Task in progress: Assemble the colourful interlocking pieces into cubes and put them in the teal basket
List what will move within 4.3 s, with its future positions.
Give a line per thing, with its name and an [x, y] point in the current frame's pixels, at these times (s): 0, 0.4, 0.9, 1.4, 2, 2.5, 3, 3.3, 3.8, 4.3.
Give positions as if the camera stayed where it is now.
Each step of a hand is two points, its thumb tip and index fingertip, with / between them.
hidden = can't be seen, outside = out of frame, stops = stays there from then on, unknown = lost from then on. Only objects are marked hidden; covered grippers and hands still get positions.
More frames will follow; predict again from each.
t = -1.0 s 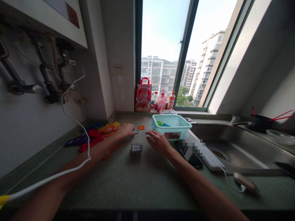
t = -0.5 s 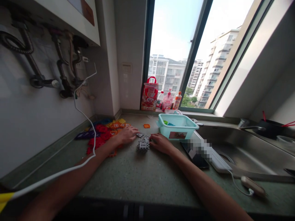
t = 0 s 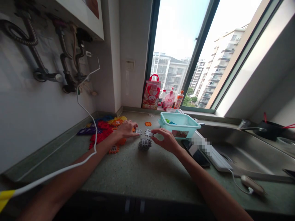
grey interlocking tile: [138, 132] [142, 132] [143, 141] [142, 141] [142, 143] [141, 138] [143, 138] [143, 138] [142, 142] [141, 141]
grey interlocking tile: [148, 133] [148, 134] [148, 143] [149, 142] [149, 142] [148, 140] [149, 138] [151, 140] stops
left hand: [139, 134]/[137, 128] [143, 136]/[142, 131] [146, 145]/[145, 139] [146, 145]/[145, 139] [142, 153]/[138, 143] [140, 146]/[136, 141] [144, 144]/[145, 135] [146, 145]/[145, 137] [141, 151]/[140, 144] [142, 153]/[141, 144]
right hand: [153, 137]/[151, 133] [150, 142]/[148, 136] [148, 149]/[147, 141] [145, 152]/[145, 139] [146, 149]/[146, 140] [146, 145]/[144, 137] [150, 143]/[147, 137] [150, 145]/[148, 138] [150, 147]/[147, 140] [149, 149]/[146, 140]

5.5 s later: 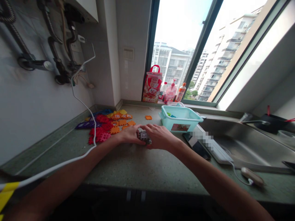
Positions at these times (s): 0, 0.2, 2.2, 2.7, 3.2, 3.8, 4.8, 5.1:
stack of grey interlocking tiles: [144, 138] [142, 136] [147, 130] [143, 134] [142, 132] [143, 133] [144, 135] [144, 136]
left hand: [144, 145]/[143, 132] [144, 145]/[145, 127] [142, 127]/[144, 126] [139, 124]/[146, 129] [146, 132]/[147, 129] [148, 135]/[149, 132] [147, 135]/[150, 133] [143, 129]/[150, 132]
right hand: [147, 148]/[142, 128] [145, 150]/[142, 134] [145, 137]/[144, 126] [139, 139]/[140, 127] [138, 139]/[139, 125] [139, 142]/[139, 123] [139, 142]/[139, 128] [141, 141]/[138, 128]

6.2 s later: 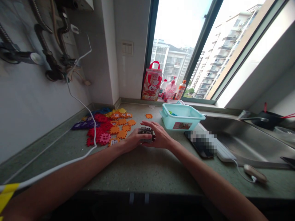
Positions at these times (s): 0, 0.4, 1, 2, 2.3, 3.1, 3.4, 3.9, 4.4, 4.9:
stack of grey interlocking tiles: [147, 134] [146, 135] [147, 137] [146, 134] [150, 133] [148, 129] stops
left hand: [151, 137]/[152, 134] [152, 136]/[153, 133] [146, 124]/[151, 132] [139, 117]/[150, 129] [147, 125]/[151, 133] [120, 191]/[135, 185] [136, 133]/[132, 134] [144, 122]/[144, 126] [144, 123]/[145, 126] [142, 122]/[144, 127]
right hand: [142, 144]/[142, 124] [142, 143]/[141, 128] [143, 142]/[143, 129] [142, 140]/[143, 125] [144, 137]/[145, 123] [144, 134]/[147, 124] stops

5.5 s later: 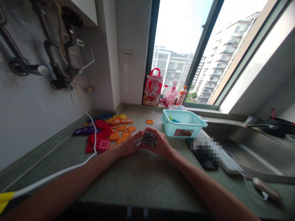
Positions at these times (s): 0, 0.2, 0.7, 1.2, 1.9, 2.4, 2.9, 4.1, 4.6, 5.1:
stack of grey interlocking tiles: [149, 139] [146, 141] [140, 149] [146, 141] [145, 140] [143, 142] [145, 144] [185, 117] [181, 122] [181, 122]
left hand: [143, 131]/[148, 136] [143, 129]/[149, 137] [138, 126]/[145, 140] unknown
right hand: [144, 145]/[146, 130] [143, 145]/[144, 130] [142, 151]/[132, 140] [141, 149]/[142, 130] [141, 149]/[142, 129] [139, 148]/[140, 136] [139, 149]/[138, 136] [186, 123]/[184, 116] [188, 123]/[183, 113] [176, 114]/[174, 113]

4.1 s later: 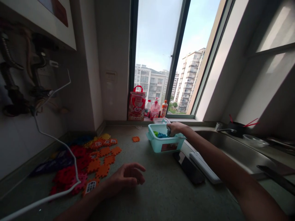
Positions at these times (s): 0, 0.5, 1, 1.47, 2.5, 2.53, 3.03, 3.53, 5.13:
stack of grey interlocking tiles: [169, 131] [167, 136] stops
orange tile with arched window: [91, 187] [91, 187] [91, 187] [91, 187] [94, 189] [96, 189] [120, 193] stops
solid orange tile: [94, 166] [94, 166] [94, 166] [93, 168] [92, 175] [93, 176] [103, 195] stops
solid orange tile: [103, 171] [103, 171] [103, 171] hidden hidden hidden hidden [132, 178] hidden
small grey tile: hidden hidden hidden hidden [102, 152] [102, 152] [102, 152] [106, 153] [153, 122]
left hand: [136, 184]/[144, 173] [137, 185]/[144, 173] [139, 192]/[147, 180] [105, 195]/[109, 174] [78, 185]/[84, 168] [77, 185]/[83, 168] [97, 166]/[98, 165] [108, 155]/[107, 155] [153, 124]/[152, 123]
right hand: [171, 137]/[168, 130] [173, 137]/[167, 127] [161, 130]/[158, 129] [138, 178]/[132, 175] [93, 184]/[96, 165] [96, 184]/[98, 165] [124, 175]/[122, 163] [131, 163]/[129, 158] unknown

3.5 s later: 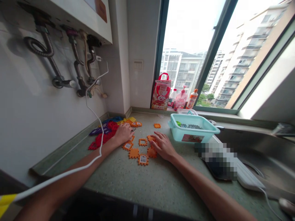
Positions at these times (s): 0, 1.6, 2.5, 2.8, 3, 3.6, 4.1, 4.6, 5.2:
solid orange tile: [152, 152] hidden [156, 157] stops
small grey tile: [133, 130] [177, 109] hidden hidden hidden hidden hidden hidden hidden
left hand: [134, 132]/[133, 131] [176, 111]/[176, 111] [130, 130]/[130, 130] [124, 127]/[127, 125] [125, 129]/[125, 128] [133, 137]/[136, 131] [134, 136]/[133, 130] [143, 133]/[142, 125] [130, 146]/[129, 141]

